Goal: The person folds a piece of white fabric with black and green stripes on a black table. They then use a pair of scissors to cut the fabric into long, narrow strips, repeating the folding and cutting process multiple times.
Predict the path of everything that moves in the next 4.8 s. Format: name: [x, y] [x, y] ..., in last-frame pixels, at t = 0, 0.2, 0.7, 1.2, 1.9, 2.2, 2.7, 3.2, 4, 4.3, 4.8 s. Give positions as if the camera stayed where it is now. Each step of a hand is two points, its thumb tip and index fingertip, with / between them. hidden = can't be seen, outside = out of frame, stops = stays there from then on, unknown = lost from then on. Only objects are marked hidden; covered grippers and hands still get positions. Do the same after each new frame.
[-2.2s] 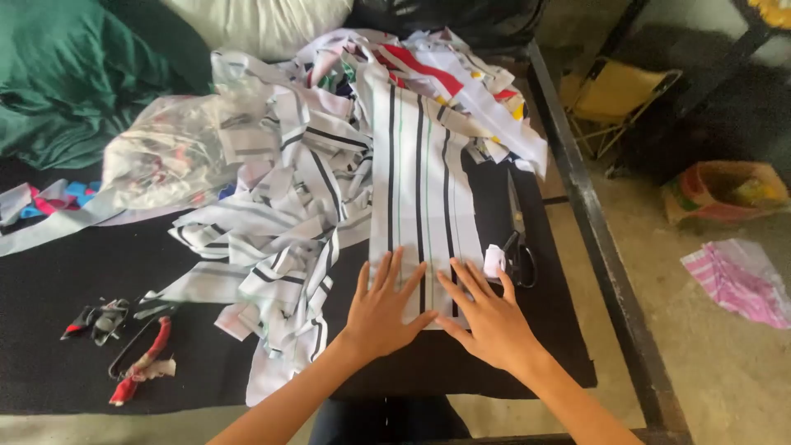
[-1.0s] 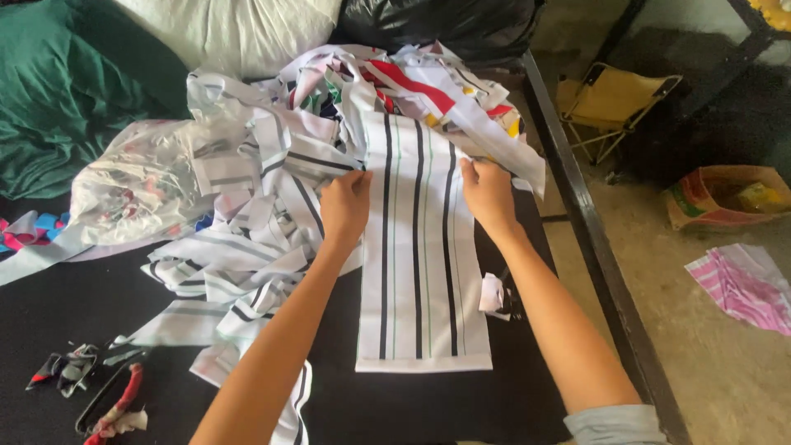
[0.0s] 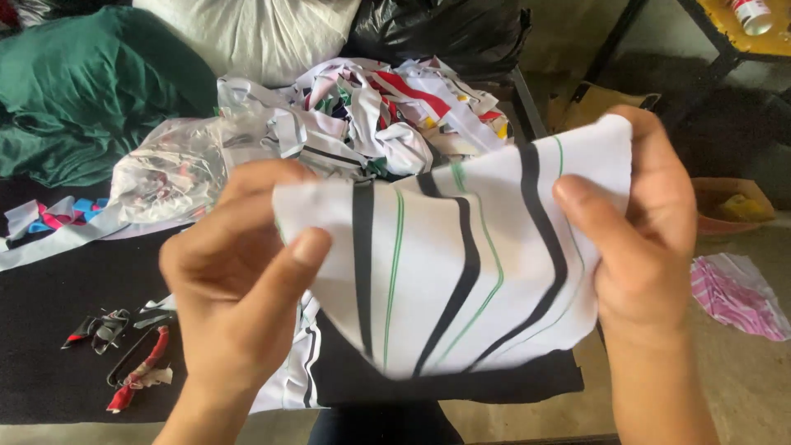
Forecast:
white fabric panel with black and green stripes: [457, 260] [428, 290] [442, 260] [407, 259] [418, 280] [403, 281] [450, 307] [437, 222] [409, 211] [406, 223] [412, 222]
left hand: [318, 240]/[316, 203] [337, 201]/[368, 192] [368, 241]/[373, 248] [345, 227]/[304, 184] [339, 230]/[282, 180] [323, 226]/[250, 177] [276, 277]/[119, 268] [367, 102]/[334, 77] [399, 324]/[396, 282] [382, 303]/[375, 285] [395, 186]/[364, 179]
right hand: [568, 185]/[598, 131] [530, 172]/[529, 126] [499, 192]/[519, 157] [544, 177]/[557, 163] [538, 186]/[527, 182] [538, 198]/[566, 169] [676, 248]/[764, 230] [490, 92]/[502, 80] [410, 340]/[417, 295] [432, 318]/[429, 302] [444, 167]/[457, 170]

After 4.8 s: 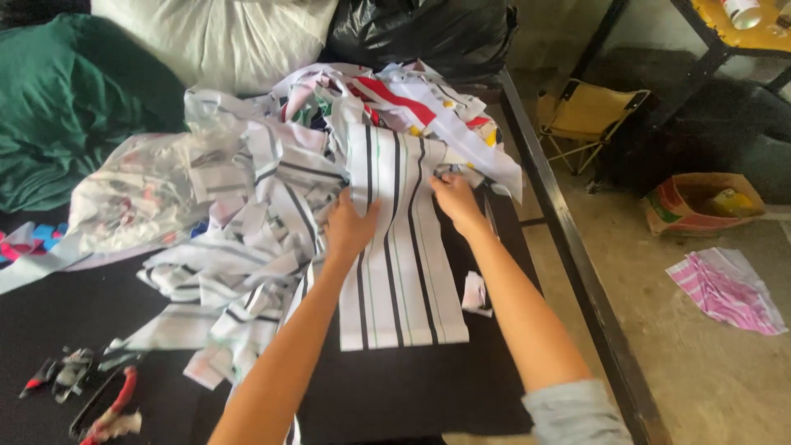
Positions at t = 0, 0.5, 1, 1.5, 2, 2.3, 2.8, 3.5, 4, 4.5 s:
white fabric panel with black and green stripes: [399, 235] [422, 239] [414, 247] [414, 256] [411, 258] [414, 252] [414, 283] [421, 296] [417, 281] [420, 339]
left hand: [380, 200]/[347, 192] [395, 206]/[380, 208] [409, 181]/[399, 147] [381, 186]/[375, 181] [393, 181]/[362, 155] [400, 331]/[386, 293] [396, 376]/[390, 371] [401, 355]/[392, 321] [401, 356]/[394, 321] [460, 398]/[406, 274]
right hand: [431, 176]/[445, 178] [454, 151]/[462, 151] [429, 167]/[413, 145] [428, 188]/[432, 184] [425, 173]/[437, 167] [431, 332]/[433, 302] [474, 372]/[460, 366] [430, 242]/[441, 225] [442, 188]/[435, 179] [441, 286]/[449, 287]

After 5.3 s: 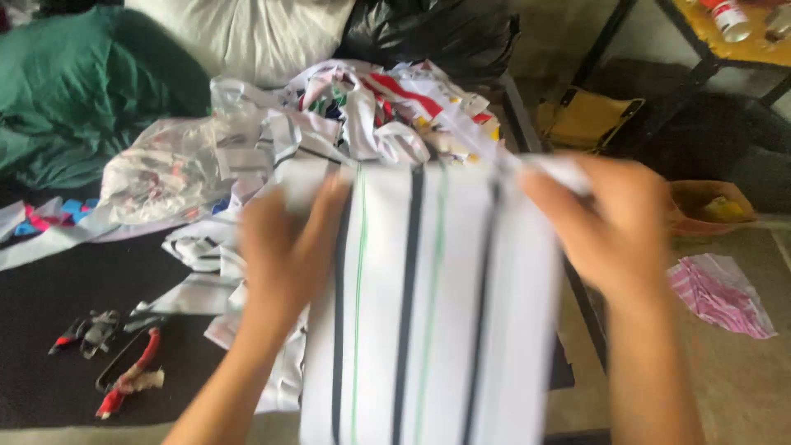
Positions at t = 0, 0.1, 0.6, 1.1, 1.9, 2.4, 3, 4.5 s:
white fabric panel with black and green stripes: [426, 290] [408, 256] [401, 222] [411, 227] stops
black scissors with cloth-wrapped handle: [493, 239] [493, 239] [493, 239] [493, 239] [498, 242] [493, 249] [488, 255] [508, 257]
left hand: [340, 177]/[309, 241] [348, 107]/[331, 161] [393, 156]/[379, 133] [441, 331]/[429, 281] [386, 323]/[367, 324] [408, 297]/[403, 292] [472, 277]/[456, 261] [480, 301]/[467, 274]
right hand: [527, 175]/[533, 196] [485, 110]/[516, 152] [443, 133]/[442, 129] [450, 332]/[442, 310] [479, 278]/[510, 279] [486, 275]/[484, 280] [479, 274]/[481, 273] [528, 271]/[523, 277]

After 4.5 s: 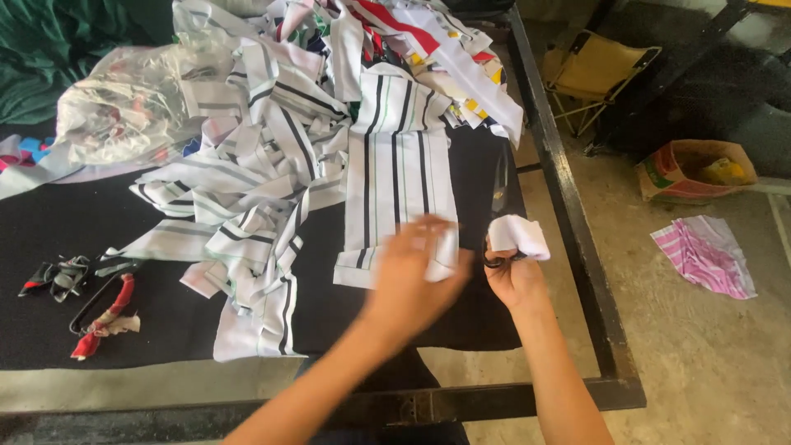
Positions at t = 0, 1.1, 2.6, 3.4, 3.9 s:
white fabric panel with black and green stripes: [398, 179] [398, 198] [396, 215] stops
black scissors with cloth-wrapped handle: [499, 210] [469, 213] [390, 407] [385, 391] [391, 386]
left hand: [465, 255]/[453, 227] [398, 296]/[384, 302] [371, 312]/[364, 309] stops
right hand: [520, 225]/[514, 231] [492, 239]/[455, 248] outside outside outside

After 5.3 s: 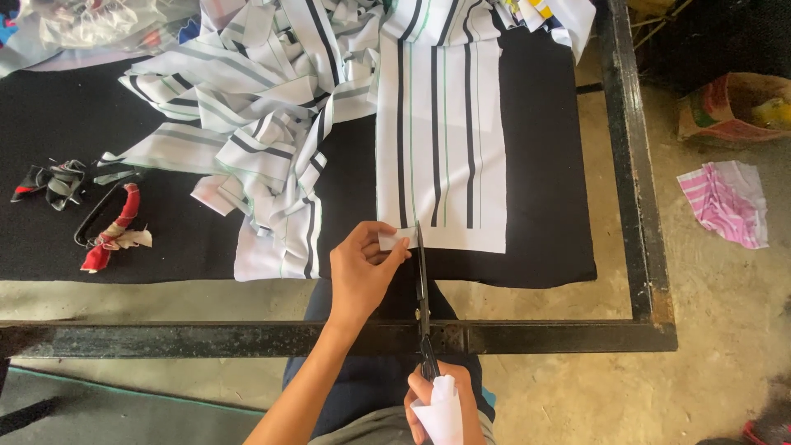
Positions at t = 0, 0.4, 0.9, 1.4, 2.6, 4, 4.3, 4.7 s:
black scissors with cloth-wrapped handle: [423, 319] [423, 316] [422, 317] [421, 316] [422, 311] [418, 305] [417, 297] [419, 290]
left hand: [406, 242]/[396, 237] [405, 243]/[395, 237] [405, 243]/[395, 237] [404, 244]/[394, 238] [401, 240]/[392, 236] [408, 207]/[392, 191] [407, 205]/[393, 199] [404, 203]/[390, 213]
right hand: [407, 377]/[424, 397] [419, 394]/[431, 399] [413, 379]/[426, 398] [417, 386]/[433, 401] [413, 378]/[442, 392] [433, 359]/[430, 380] [426, 352]/[425, 377] [423, 344]/[424, 370]

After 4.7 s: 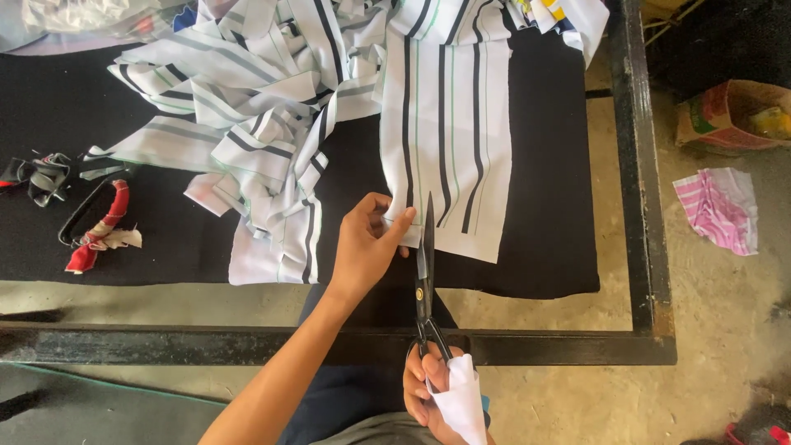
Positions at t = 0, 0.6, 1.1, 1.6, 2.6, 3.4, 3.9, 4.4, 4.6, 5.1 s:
left hand: [411, 211]/[395, 219] [417, 214]/[404, 221] [419, 214]/[407, 223] [422, 217]/[408, 226] [422, 206]/[417, 223] [415, 202]/[416, 211] [413, 202]/[414, 212] [416, 206]/[417, 214] [416, 206]/[417, 214] [411, 203]/[408, 222]
right hand: [426, 356]/[426, 382] [421, 348]/[434, 369] [423, 347]/[426, 374] [434, 350]/[446, 378] [423, 343]/[421, 375] [424, 348]/[420, 377] [422, 342]/[419, 381] [424, 348]/[427, 377] [429, 348]/[431, 377] [424, 350]/[423, 382]

